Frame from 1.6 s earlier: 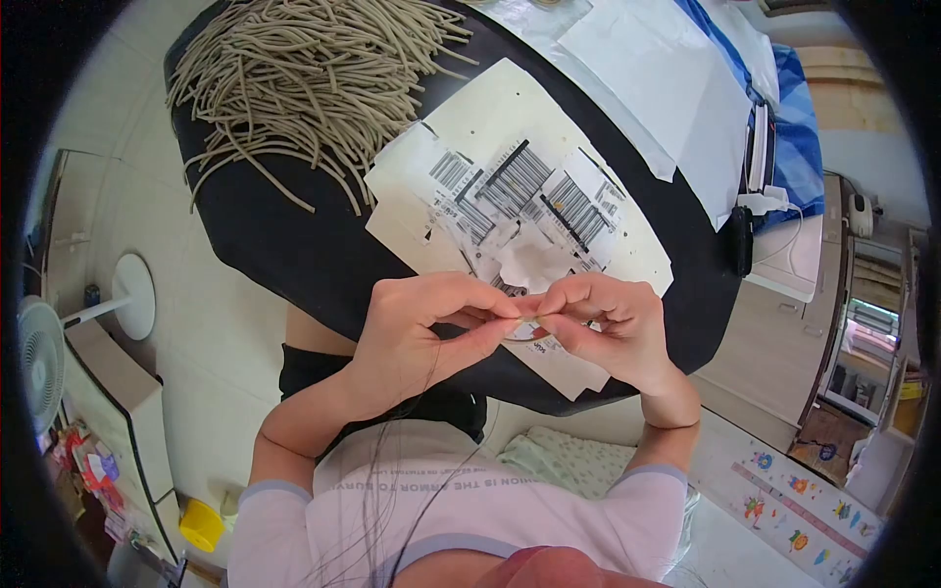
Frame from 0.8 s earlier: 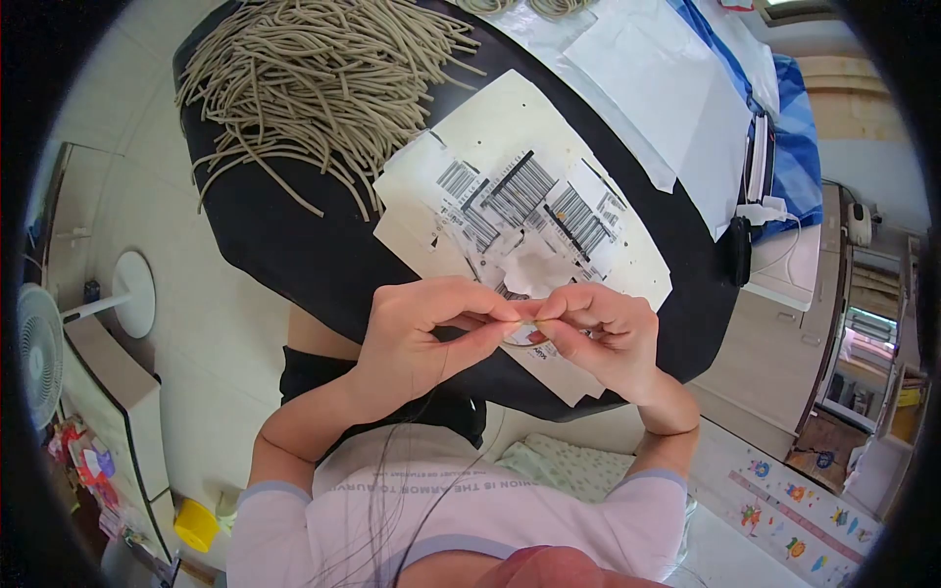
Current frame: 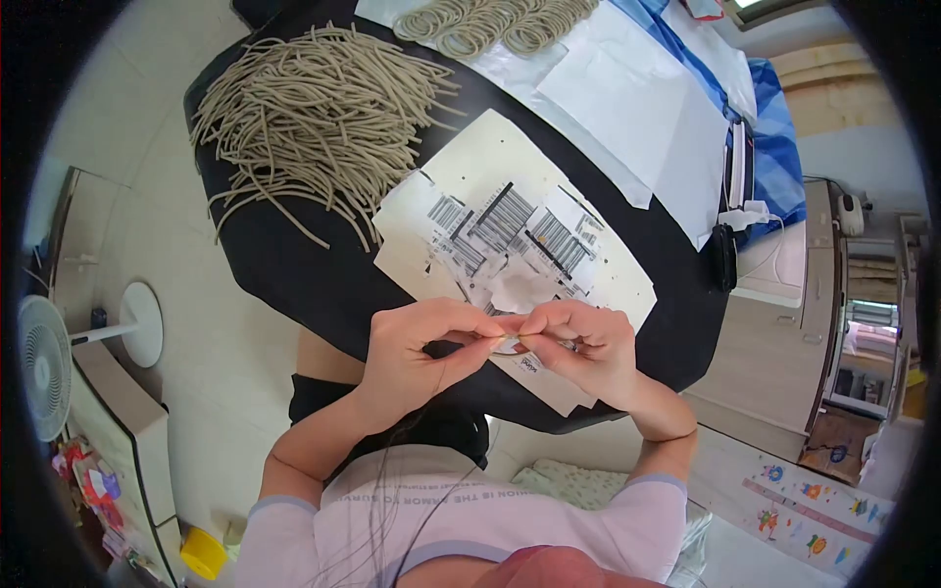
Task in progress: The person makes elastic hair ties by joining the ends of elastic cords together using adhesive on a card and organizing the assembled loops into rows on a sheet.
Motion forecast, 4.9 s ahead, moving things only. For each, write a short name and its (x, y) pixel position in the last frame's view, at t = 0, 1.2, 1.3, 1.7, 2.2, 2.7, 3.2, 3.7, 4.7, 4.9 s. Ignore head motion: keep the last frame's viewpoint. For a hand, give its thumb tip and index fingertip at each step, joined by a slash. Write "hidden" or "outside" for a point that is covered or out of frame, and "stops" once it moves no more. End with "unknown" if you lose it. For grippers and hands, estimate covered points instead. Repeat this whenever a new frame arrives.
beige elastic cord: (510, 353) (523, 43) stops
beige elastic cord: (287, 215) hidden hidden hidden hidden (540, 338) (538, 345) (536, 326) stops
left hand: (483, 343)/(494, 328) (316, 227)/(314, 203) (317, 231)/(315, 205) (314, 244)/(309, 220) (341, 303)/(334, 301) (471, 342)/(490, 324) (509, 339)/(507, 324) (508, 342)/(512, 329) stops
right hand: (528, 342)/(524, 329) (539, 35)/(540, 35) (534, 34)/(537, 34) (541, 42)/(547, 37) (507, 318)/(497, 270) (600, 350)/(599, 334) (568, 320)/(565, 309) (554, 312)/(551, 298) (545, 311)/(549, 295) (544, 313)/(548, 297)

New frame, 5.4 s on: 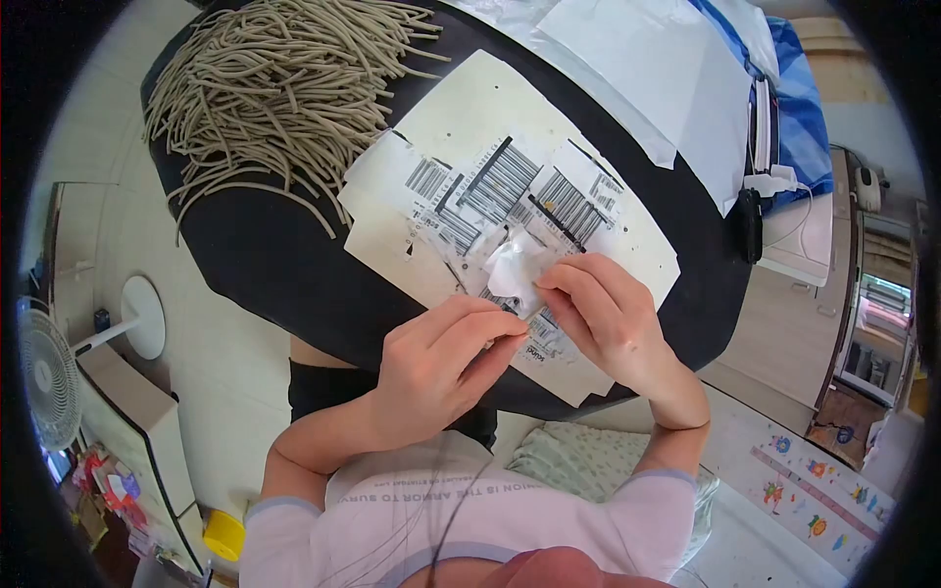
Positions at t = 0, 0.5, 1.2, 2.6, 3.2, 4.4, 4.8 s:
beige elastic cord: (535, 310) (537, 313) (537, 355) (534, 359) (533, 348) outside outside
beige elastic cord: (265, 187) (265, 187) (265, 187) (265, 187) (265, 187) hidden (321, 201)
left hand: (511, 339)/(515, 323) (510, 340)/(514, 326) (506, 340)/(513, 322) (507, 338)/(513, 324) (504, 343)/(511, 326) (288, 214)/(287, 188) (300, 214)/(292, 193)
right hand: (552, 297)/(554, 279) (553, 300)/(556, 281) (559, 335)/(549, 320) (555, 332)/(543, 319) (556, 336)/(547, 320) outside outside

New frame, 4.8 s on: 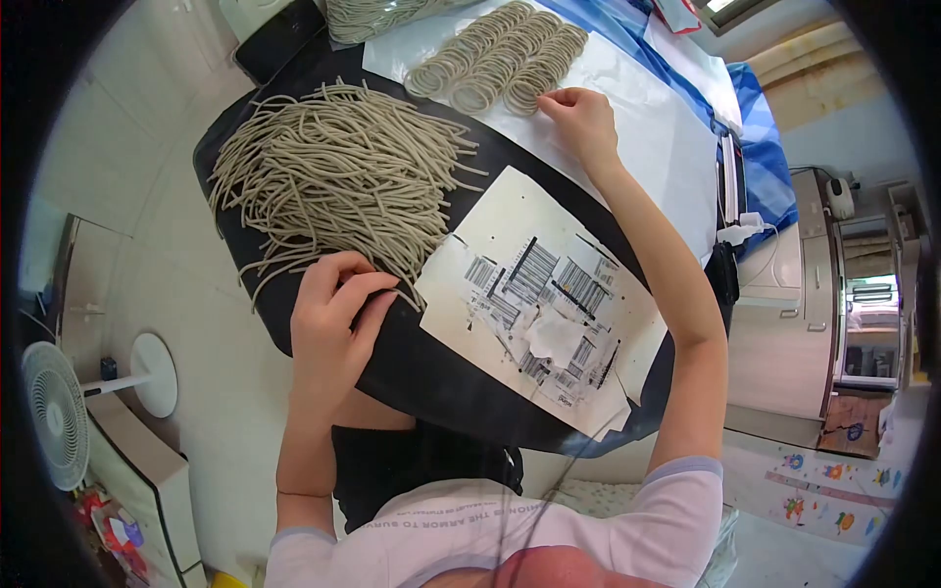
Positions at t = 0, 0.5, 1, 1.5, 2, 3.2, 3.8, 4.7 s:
beige elastic cord: (391, 287) (385, 295) (459, 344) (547, 400) (577, 383) (568, 361) (566, 362) (566, 385)
left hand: (387, 297)/(386, 281) (384, 293)/(375, 286) (400, 319)/(390, 309) (523, 409)/(526, 389) (537, 373)/(540, 358) (546, 380)/(549, 366) stops
right hand: (542, 100)/(546, 101) (544, 150)/(541, 147) (555, 351)/(548, 343) (563, 442)/(540, 373) (607, 370)/(604, 356) (576, 352)/(579, 339) (575, 350)/(577, 339) (580, 376)/(572, 367)

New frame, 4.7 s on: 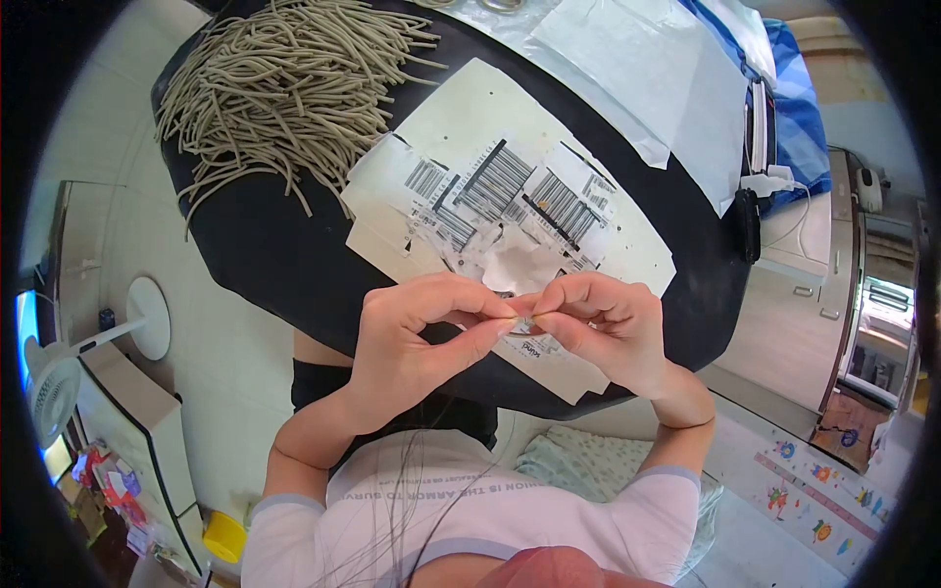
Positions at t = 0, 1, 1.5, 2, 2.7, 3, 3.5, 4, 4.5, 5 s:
beige elastic cord: (522, 334) (522, 335) (519, 328) (508, 365) outside outside stops
beige elastic cord: hidden hidden hidden hidden hidden hidden (231, 184) (350, 254) (543, 361) (539, 307)
right hand: (546, 323)/(536, 309) (540, 315)/(527, 299) (545, 309)/(536, 292) (508, 316)/(493, 297) (518, 4)/(523, 14) outside/(531, 7) outside (438, 376)/(388, 301) (613, 331)/(606, 299) (570, 291)/(568, 276)

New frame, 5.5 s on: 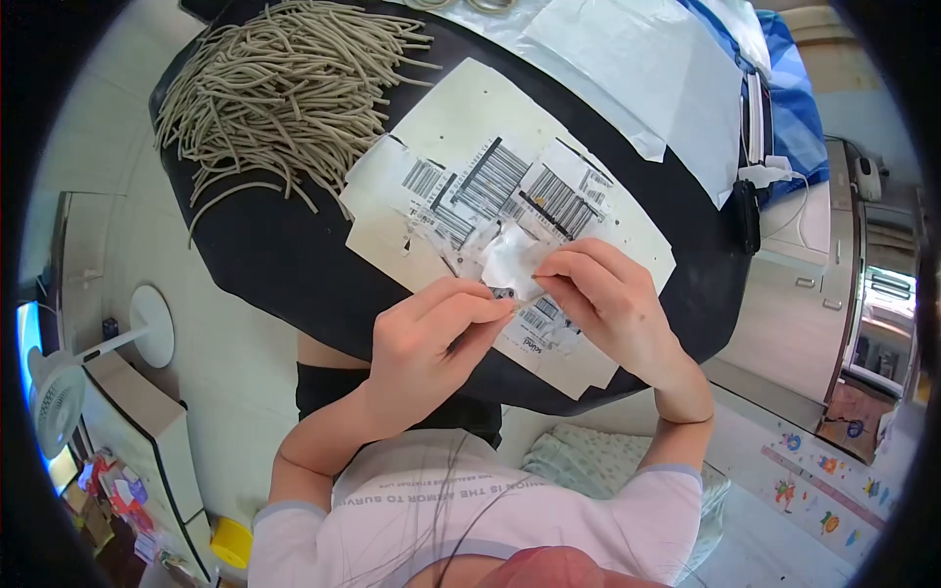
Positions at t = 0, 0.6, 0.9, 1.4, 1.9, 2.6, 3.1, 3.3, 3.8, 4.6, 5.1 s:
beige elastic cord: (531, 298) (527, 298) (529, 301) (523, 334) (522, 339) (523, 337) (520, 336) (519, 334) (516, 332) (504, 351) (461, 124)
left hand: (498, 318)/(502, 305) (503, 316)/(501, 303) (502, 318)/(501, 303) (495, 326)/(499, 311) (498, 331)/(500, 315) (494, 330)/(500, 317) (493, 327)/(501, 315) (492, 326)/(500, 312) (489, 325)/(497, 311) (463, 338)/(458, 326) (325, 219)/(309, 170)
right hand: (550, 287)/(553, 271) (544, 286)/(546, 271) (547, 290)/(547, 271) (547, 317)/(538, 309) (542, 319)/(538, 311) (543, 318)/(536, 311) (536, 321)/(529, 306) (535, 318)/(528, 306) (530, 313)/(524, 307) (521, 296)/(501, 277) (492, 109)/(482, 112)

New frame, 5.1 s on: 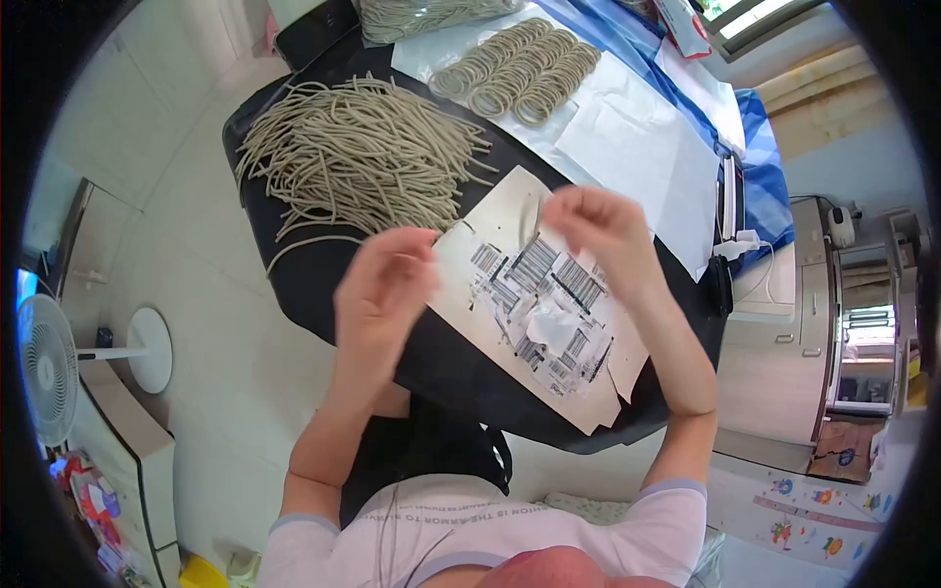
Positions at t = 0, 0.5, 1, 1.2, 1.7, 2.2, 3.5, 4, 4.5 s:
beige elastic cord: (529, 223) (530, 114) (530, 114) (530, 114) (530, 114) (530, 114) hidden hidden hidden
beige elastic cord: (379, 238) (379, 238) (379, 260) (470, 338) (563, 379) (561, 359) (556, 352) (555, 353) (559, 367)
left hand: (435, 277)/(430, 239) (369, 258)/(368, 235) (374, 259)/(366, 255) (450, 335)/(442, 325) (536, 377)/(544, 355) (544, 360)/(548, 347) (537, 363)/(539, 353) stops
right hand: (552, 216)/(542, 216) (551, 115)/(555, 114) (539, 246)/(536, 234) (528, 335)/(517, 307) (601, 387)/(600, 376) (581, 352)/(579, 338) (568, 342)/(572, 330) (568, 342)/(571, 331) (581, 357)/(573, 349)

